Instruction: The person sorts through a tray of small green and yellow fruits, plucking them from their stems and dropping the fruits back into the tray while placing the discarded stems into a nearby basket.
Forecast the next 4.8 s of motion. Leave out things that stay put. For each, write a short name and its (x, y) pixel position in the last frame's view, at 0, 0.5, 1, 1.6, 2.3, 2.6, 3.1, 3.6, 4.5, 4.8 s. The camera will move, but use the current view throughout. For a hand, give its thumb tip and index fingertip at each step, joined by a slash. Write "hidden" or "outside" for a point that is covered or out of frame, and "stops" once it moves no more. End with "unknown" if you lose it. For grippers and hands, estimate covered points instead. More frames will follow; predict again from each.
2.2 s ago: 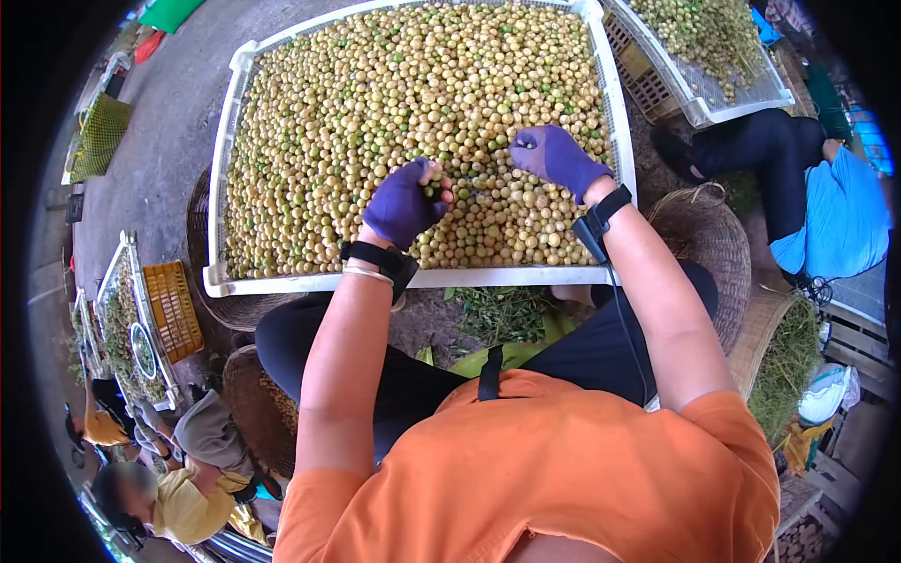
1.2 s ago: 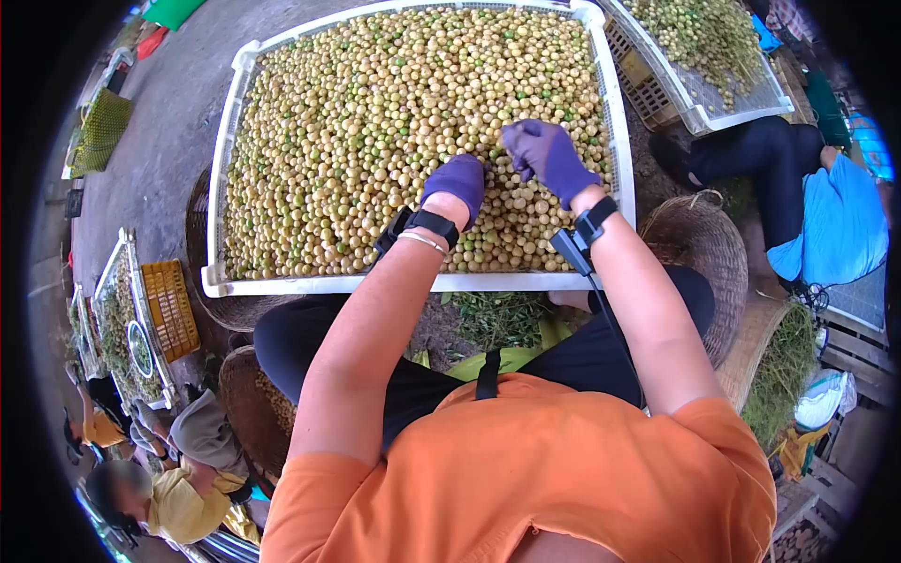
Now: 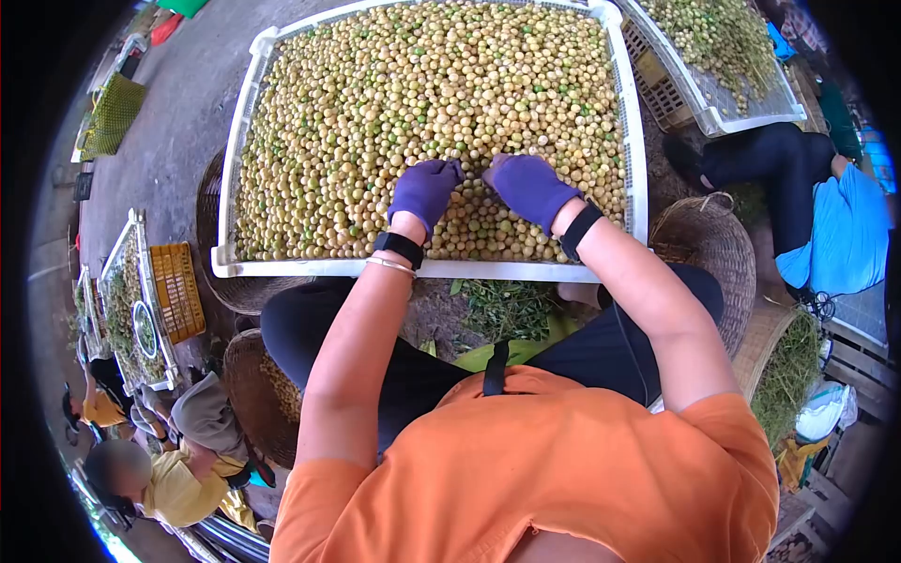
handful of small green fruits: hidden hidden (563, 152) (537, 187) (532, 200) (527, 213) (553, 208) (616, 221) (756, 259) (734, 309)
left hand: (461, 166)/(456, 176) (489, 193)/(475, 190) (485, 188)/(477, 187) (483, 155)/(533, 149) (517, 174)/(518, 169) (527, 180)/(533, 173) (554, 178)/(551, 170) (609, 188)/(614, 187) (579, 178)/(582, 177) (531, 255)/(534, 252)
right hand: (504, 181)/(500, 179) (505, 174)/(501, 171) (562, 125)/(547, 125) (574, 164)/(539, 165) (565, 170)/(532, 168) (553, 171)/(526, 170) (567, 167)/(549, 173) (642, 175)/(631, 170) (776, 228)/(767, 213) (752, 289)/(742, 288)

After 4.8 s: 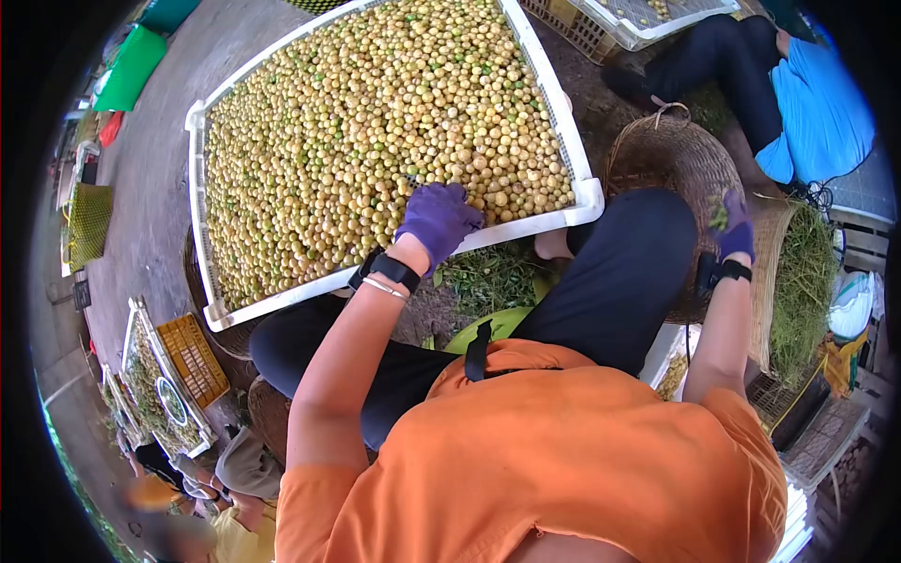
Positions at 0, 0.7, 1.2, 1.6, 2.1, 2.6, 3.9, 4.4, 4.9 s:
left hand: (470, 223)/(473, 220) (445, 198)/(445, 185) (386, 236)/(383, 223) (367, 217)/(364, 215) (380, 233)/(382, 227) (354, 194)/(351, 193) (365, 249)/(368, 242) (338, 237)/(332, 226) (328, 208)/(330, 210)
right hand: (729, 189)/(721, 192) (465, 187)/(459, 179) (431, 208)/(428, 201) (419, 209)/(418, 208) (416, 182)/(422, 181) (381, 132)/(390, 138) (356, 188)/(362, 180) (365, 178)/(376, 172) (385, 192)/(382, 191)

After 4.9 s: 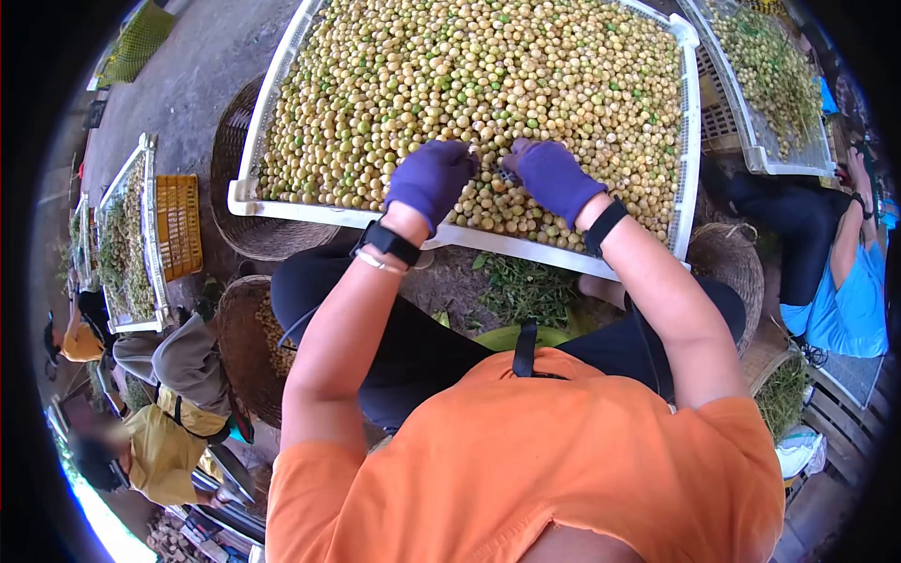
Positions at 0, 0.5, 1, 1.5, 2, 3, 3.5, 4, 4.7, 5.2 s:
left hand: (473, 156)/(467, 157) (486, 257)/(487, 256) (474, 180)/(476, 178) (471, 187)/(475, 187) (483, 182)/(470, 178) (482, 173)/(481, 172) (492, 170)/(484, 171) (451, 112)/(456, 118) (503, 141)/(493, 144) (446, 175)/(435, 165)
right hand: (521, 171)/(516, 168) (483, 179)/(486, 167) (497, 183)/(492, 184) (504, 180)/(504, 175) (498, 183)/(494, 181) (509, 198)/(504, 188) (524, 120)/(519, 115) (543, 127)/(540, 122) (521, 133)/(521, 129) (516, 136)/(521, 133)

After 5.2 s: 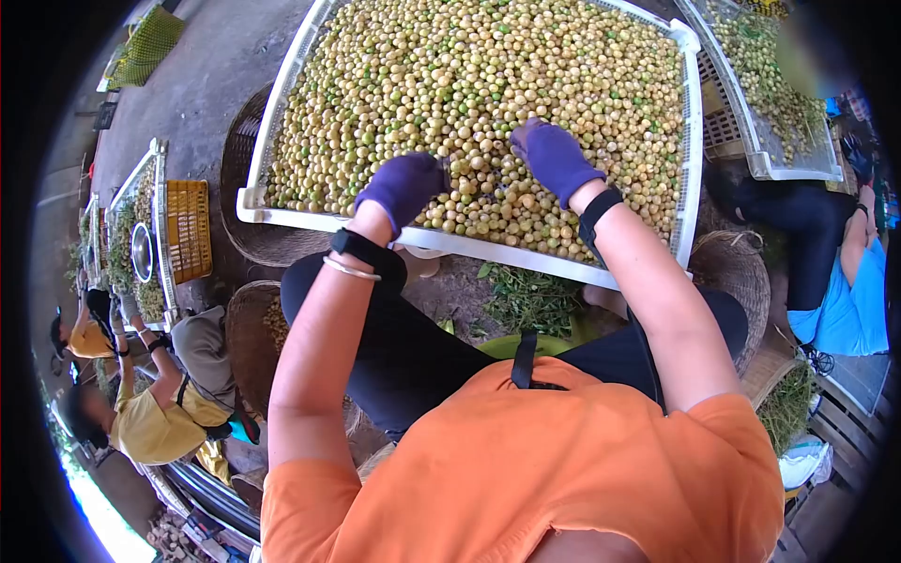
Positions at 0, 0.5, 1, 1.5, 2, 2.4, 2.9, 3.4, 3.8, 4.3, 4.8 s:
handful of small green fruits: hidden hidden (541, 144) (554, 148) (567, 152) (553, 146) (534, 139) hidden hidden hidden hidden
left hand: (447, 185)/(436, 176) (433, 208)/(421, 204) (441, 216)/(426, 215) (431, 208)/(427, 205) (433, 207)/(424, 206) (428, 213)/(420, 211) (433, 211)/(430, 208) (424, 153)/(431, 161) (469, 145)/(465, 143) (491, 147)/(487, 146) (495, 145)/(490, 145)
right hand: (516, 146)/(521, 143) (514, 153)/(524, 149) (542, 126)/(534, 134) (518, 143)/(527, 139) (549, 122)/(542, 126) (548, 168)/(549, 167) (527, 115)/(515, 122) (497, 144)/(492, 131) (499, 140)/(494, 130) (524, 126)/(529, 122) (536, 138)/(541, 133)

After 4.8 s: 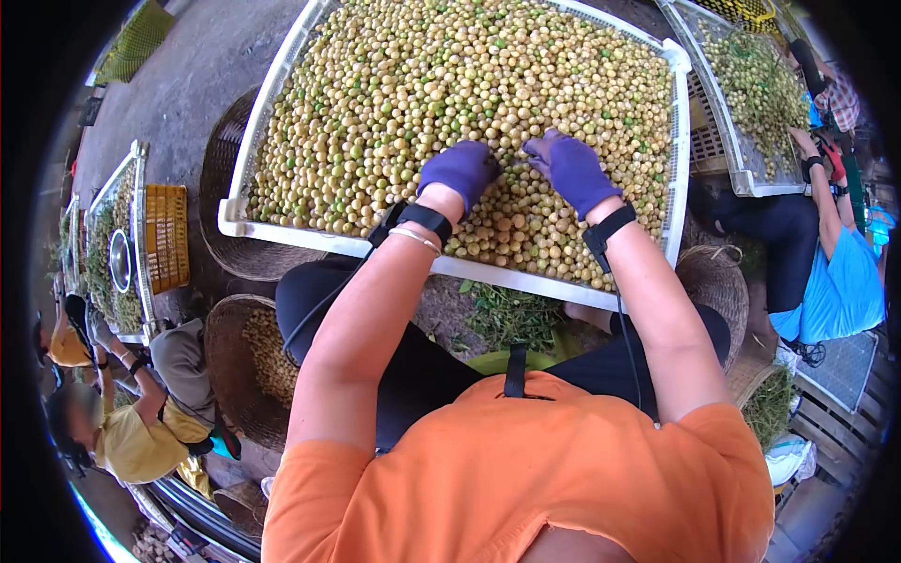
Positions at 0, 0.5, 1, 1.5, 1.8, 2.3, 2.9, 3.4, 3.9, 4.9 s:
small bunch of yellow-green fruits: hidden (484, 180) (502, 188) (458, 182) hidden hidden hidden (469, 171) hidden hidden
left hand: (488, 164)/(482, 163) (479, 151)/(493, 157) (510, 163)/(513, 167) (470, 161)/(476, 166) (477, 189)/(472, 182) (495, 168)/(494, 167) (494, 169)/(488, 169) (476, 139)/(479, 147) (511, 182)/(502, 182) (503, 177)/(491, 172)
right hand: (529, 158)/(533, 153) (538, 170)/(534, 163) (524, 151)/(518, 156) (528, 163)/(521, 161) (538, 182)/(544, 181) (518, 170)/(516, 171) (540, 148)/(532, 152) (522, 166)/(521, 166) (524, 161)/(525, 153) (518, 156)/(518, 161)

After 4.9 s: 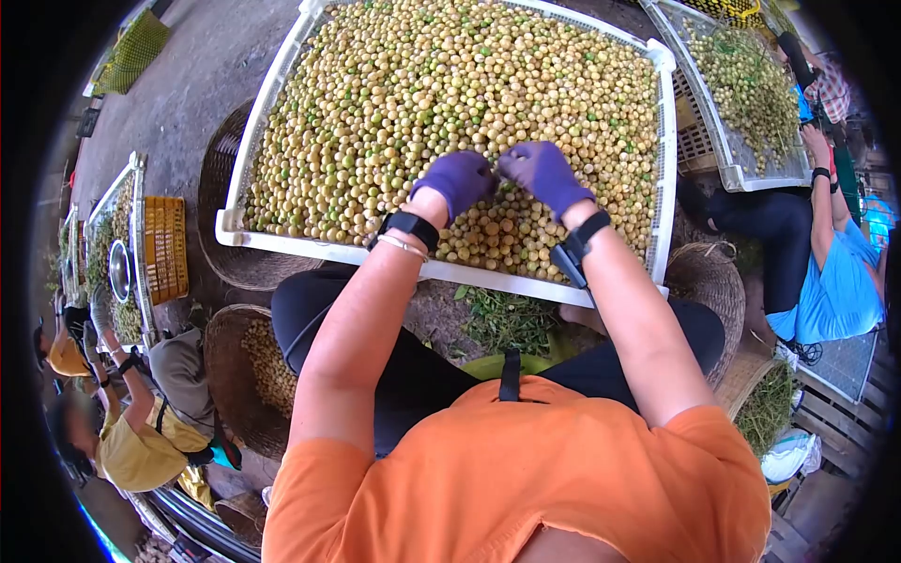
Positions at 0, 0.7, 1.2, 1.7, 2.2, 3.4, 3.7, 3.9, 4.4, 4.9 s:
handful of small green fruits: hidden hidden (536, 173) (528, 190) (519, 209) (561, 203) (558, 213) (551, 224) (532, 225) (571, 230)
left hand: (491, 182)/(479, 178) (462, 205)/(452, 202) (430, 150)/(422, 154) (466, 173)/(464, 172) (497, 164)/(528, 172) (503, 199)/(499, 192) (520, 200)/(532, 176) (539, 220)/(552, 201) (524, 209)/(521, 204) (531, 178)/(529, 175)
right hand: (505, 161)/(505, 165) (491, 161)/(492, 159) (523, 142)/(515, 153) (505, 161)/(508, 170) (559, 166)/(513, 166) (599, 173)/(565, 177) (592, 177)/(553, 185) (586, 185)/(538, 195) (547, 195)/(526, 202) (579, 190)/(565, 185)

